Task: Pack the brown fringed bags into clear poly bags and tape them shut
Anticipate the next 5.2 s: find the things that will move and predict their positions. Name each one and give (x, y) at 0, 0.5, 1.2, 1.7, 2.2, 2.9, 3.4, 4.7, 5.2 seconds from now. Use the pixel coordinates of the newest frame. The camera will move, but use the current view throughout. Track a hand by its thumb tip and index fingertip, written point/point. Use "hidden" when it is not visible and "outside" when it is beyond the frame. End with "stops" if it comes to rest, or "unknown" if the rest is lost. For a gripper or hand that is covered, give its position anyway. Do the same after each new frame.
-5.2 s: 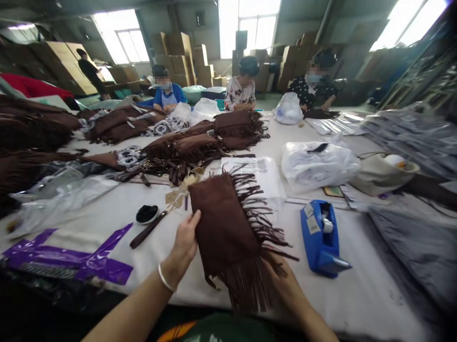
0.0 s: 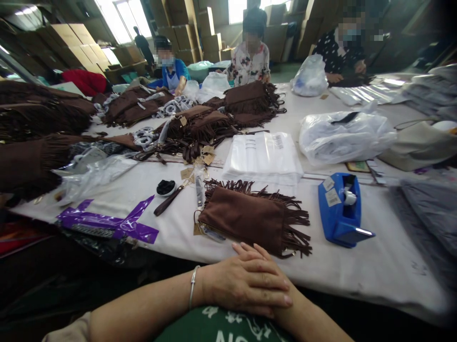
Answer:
left hand: (272, 321)/(287, 303) (271, 326)/(289, 306) (228, 245)/(236, 226) (237, 240)/(244, 229) (208, 233)/(214, 215) (191, 231)/(195, 228) (197, 211)/(197, 205) (185, 214)/(181, 205) (215, 243)/(204, 260)

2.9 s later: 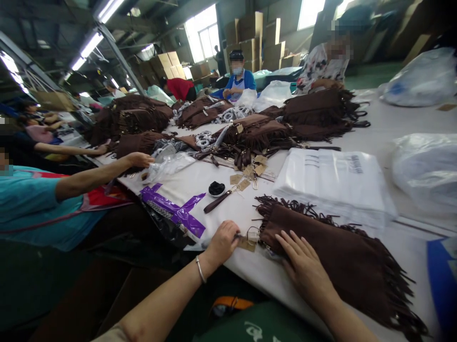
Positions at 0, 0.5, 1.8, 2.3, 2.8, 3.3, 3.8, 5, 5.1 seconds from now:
brown fringed bag: (332, 261) (332, 261) (332, 261) (332, 261) (332, 261) (332, 261) (312, 244) (352, 268) (352, 266)
left hand: (237, 240)/(241, 237) (249, 222)/(250, 216) (233, 219)/(230, 210) (261, 262)/(247, 276) (280, 252)/(279, 271) (277, 252)/(269, 272) (254, 241)/(263, 258) (298, 240)/(303, 230) (297, 239)/(301, 228)
right hand: (289, 258)/(278, 238) (255, 228)/(254, 209) (270, 261)/(260, 238) (282, 262)/(271, 244) (276, 278)/(271, 242) (298, 275)/(277, 250) (314, 268)/(292, 245) (312, 279)/(290, 256) (313, 279)/(290, 256)

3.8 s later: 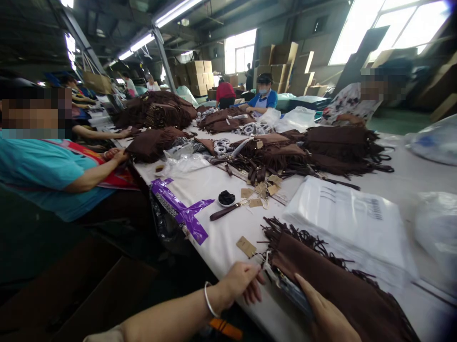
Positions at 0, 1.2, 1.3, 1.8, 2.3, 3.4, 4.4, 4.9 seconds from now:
brown fringed bag: (334, 287) (345, 305) (346, 304) (350, 306) (343, 298) (323, 278) (322, 291) (331, 293)
left hand: (260, 263)/(265, 283) (308, 274)/(313, 265) (306, 273)/(311, 262) (303, 257)/(310, 252) (274, 284)/(291, 293) (268, 226)/(284, 236) outside/(367, 329) outside
right hand: (322, 311)/(302, 279) (316, 322)/(296, 290) (317, 323)/(297, 290) (319, 318)/(299, 282) (321, 306)/(305, 276) (296, 306)/(294, 280) outside outside

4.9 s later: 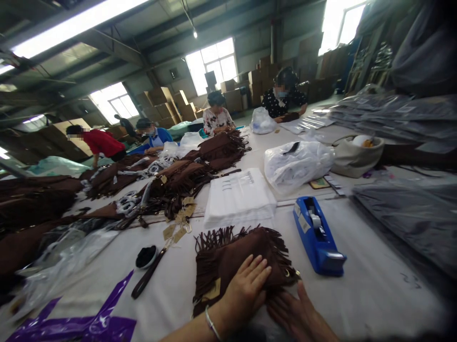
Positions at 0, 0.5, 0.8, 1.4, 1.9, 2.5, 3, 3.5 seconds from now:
brown fringed bag: (241, 266) (248, 273) (243, 281) (251, 279) (250, 272) (249, 270) (243, 280) (246, 283)
left hand: (261, 293)/(274, 272) (271, 320)/(282, 294) (207, 268)/(212, 257) (192, 252)/(199, 261) (218, 229)/(224, 242) (220, 312)/(231, 294) (207, 261)/(213, 250) (200, 274)/(209, 268)

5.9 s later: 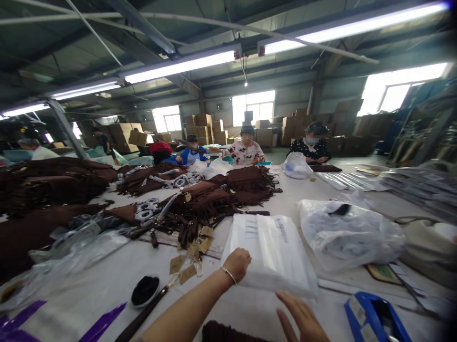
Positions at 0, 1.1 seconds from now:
clear poly bag: (268, 249) (262, 267)
left hand: (249, 259)/(248, 263) (243, 305)/(236, 289)

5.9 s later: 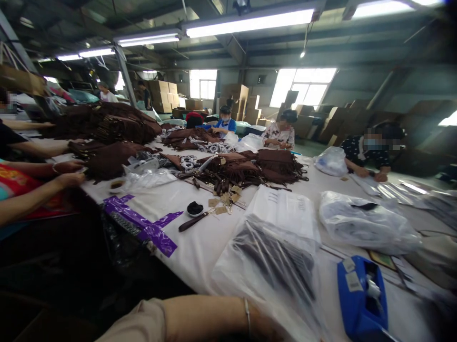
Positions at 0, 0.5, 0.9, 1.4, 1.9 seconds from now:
brown fringed bag: hidden (279, 263) (285, 250) (286, 203) (286, 203)
clear poly bag: hidden (279, 274) (284, 254) (286, 206) (286, 206)

